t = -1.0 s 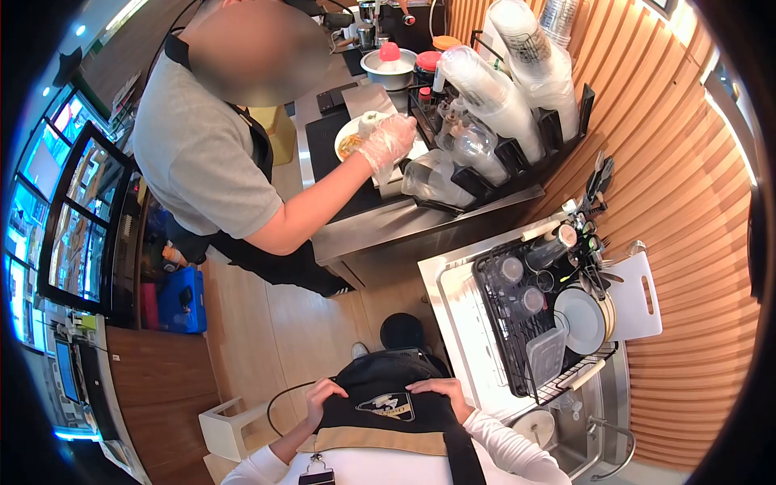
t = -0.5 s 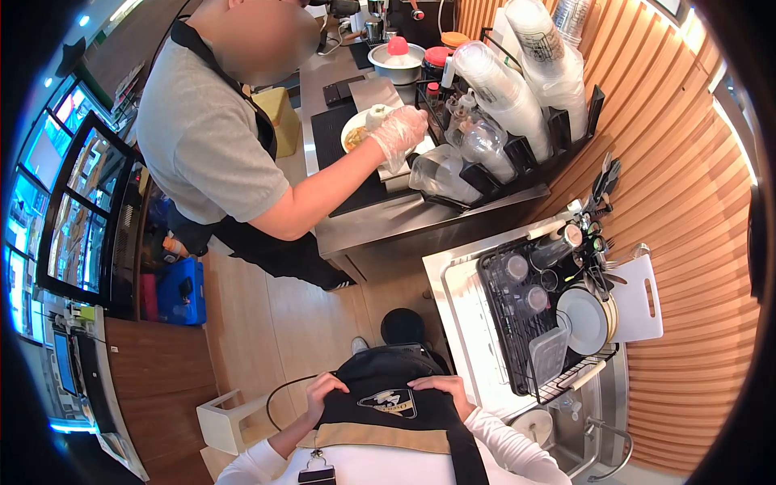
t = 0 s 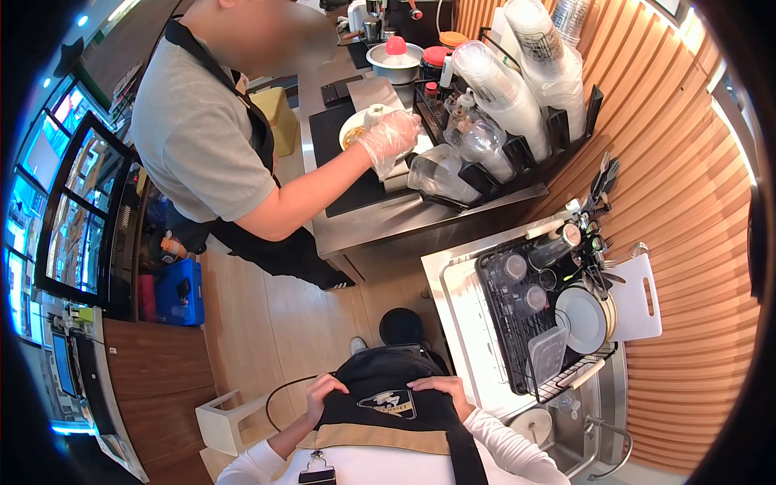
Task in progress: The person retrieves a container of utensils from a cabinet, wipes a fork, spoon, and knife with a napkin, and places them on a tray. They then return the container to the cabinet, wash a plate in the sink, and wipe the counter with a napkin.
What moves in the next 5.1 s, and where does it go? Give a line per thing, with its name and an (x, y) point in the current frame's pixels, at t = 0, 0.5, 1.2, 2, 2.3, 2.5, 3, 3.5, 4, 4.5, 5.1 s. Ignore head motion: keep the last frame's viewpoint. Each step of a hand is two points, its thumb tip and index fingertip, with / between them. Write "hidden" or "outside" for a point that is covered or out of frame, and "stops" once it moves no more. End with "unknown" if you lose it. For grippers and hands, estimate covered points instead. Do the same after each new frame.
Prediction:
left hand: (347, 393)/(343, 391) (347, 394)/(342, 392) (345, 396)/(342, 393) (342, 399)/(338, 396) (338, 399)/(335, 395) (339, 400)/(336, 395) (311, 411)/(309, 407) (286, 469)/(283, 466) outside outside outside

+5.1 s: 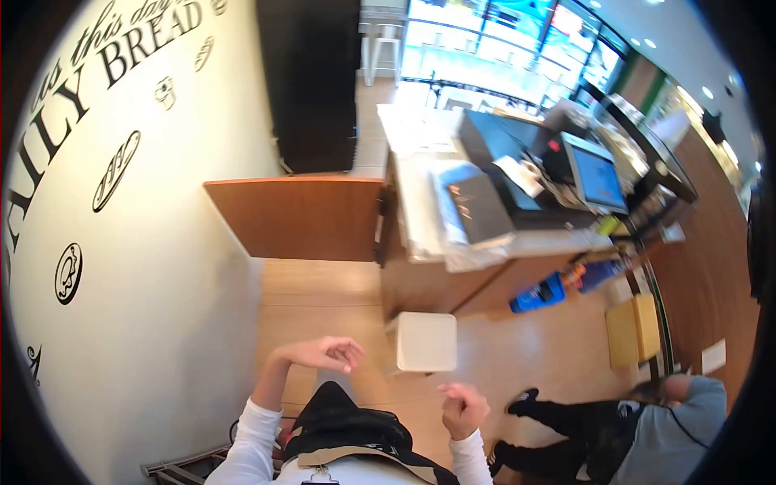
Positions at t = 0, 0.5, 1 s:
brown wooden swing gate: (306, 218) (297, 218) (300, 155)
left hand: (345, 373)/(362, 354) (247, 173)/(250, 188) (292, 117)/(297, 127)
right hand: (449, 388)/(452, 390) (294, 178)/(299, 172) (302, 131)/(306, 128)

